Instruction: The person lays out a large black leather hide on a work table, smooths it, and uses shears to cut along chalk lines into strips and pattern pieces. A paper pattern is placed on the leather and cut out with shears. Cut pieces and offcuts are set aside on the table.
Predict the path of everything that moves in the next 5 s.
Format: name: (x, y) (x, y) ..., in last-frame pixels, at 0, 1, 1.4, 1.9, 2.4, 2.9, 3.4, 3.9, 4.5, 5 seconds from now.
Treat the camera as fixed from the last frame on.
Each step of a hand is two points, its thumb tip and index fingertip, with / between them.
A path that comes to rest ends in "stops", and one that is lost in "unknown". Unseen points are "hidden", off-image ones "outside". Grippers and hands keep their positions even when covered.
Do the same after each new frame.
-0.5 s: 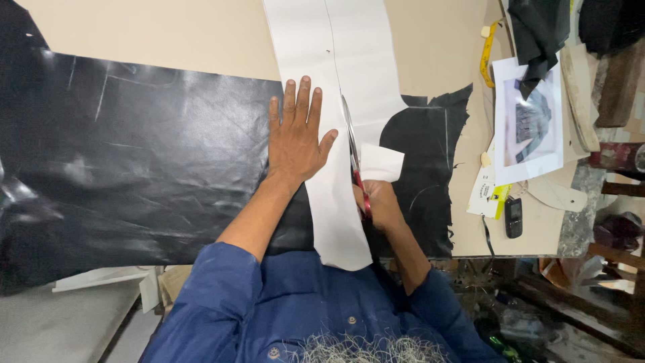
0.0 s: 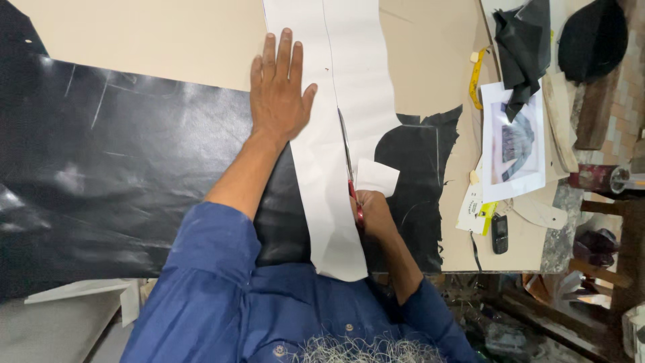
red-handled shears: (350, 176) (347, 123) (346, 99) (343, 74) (341, 46) (342, 47) (387, 111) (435, 244) (418, 233) (381, 242)
white paper pattern: (336, 81) (335, 74) (335, 71) (335, 68) (332, 63) (332, 61) (335, 61) (311, 34) (326, 49) (334, 60)
left hand: (318, 91)/(299, 48) (317, 86)/(298, 43) (319, 85)/(300, 42) (319, 81)/(299, 38) (320, 79)/(300, 35) (321, 79)/(301, 35) (324, 74)/(301, 28) (359, 100)/(365, 64) (281, 99)/(299, 65) (341, 140)/(338, 113)
right hand: (346, 196)/(350, 214) (339, 132)/(347, 164) (339, 114)/(350, 148) (334, 86)/(343, 121) (331, 57)/(342, 95) (329, 61)/(343, 92) (378, 138)/(379, 162) (412, 262)/(410, 270) (401, 252)/(399, 259) (374, 267)/(377, 276)

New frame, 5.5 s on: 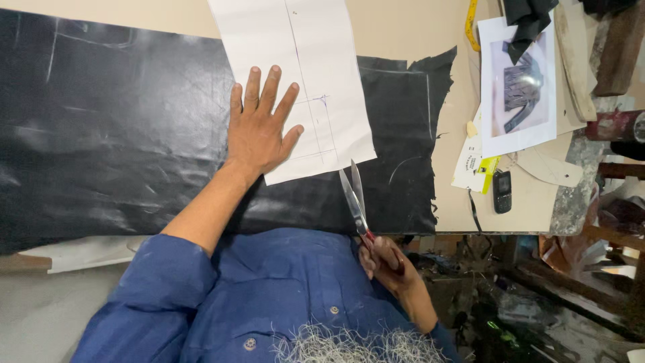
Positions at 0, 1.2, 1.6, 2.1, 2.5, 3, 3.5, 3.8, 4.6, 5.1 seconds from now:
red-handled shears: (361, 222) (360, 206) (359, 207) (359, 206) (361, 206) (358, 198) (417, 200) (429, 188) (433, 198) (425, 202)
white paper pattern: (298, 45) (306, 66) (308, 67) (309, 66) (314, 64) outside outside outside (290, 10) (309, 19)
left hand: (298, 130)/(293, 87) (290, 146)/(287, 101) (285, 146)/(288, 99) (284, 146)/(287, 100) (289, 145)/(292, 98) (297, 127)/(303, 81) (288, 116)/(289, 69) (268, 121)/(263, 79) (286, 126)/(272, 90) (298, 141)/(295, 98)
right hand: (384, 239)/(373, 252) (355, 230)/(363, 241) (354, 233)/(363, 244) (355, 231)/(364, 243) (355, 230)/(367, 245) (352, 225)/(364, 238) (411, 228)/(427, 235) (425, 208)/(434, 212) (432, 213)/(440, 218) (418, 223)/(435, 233)

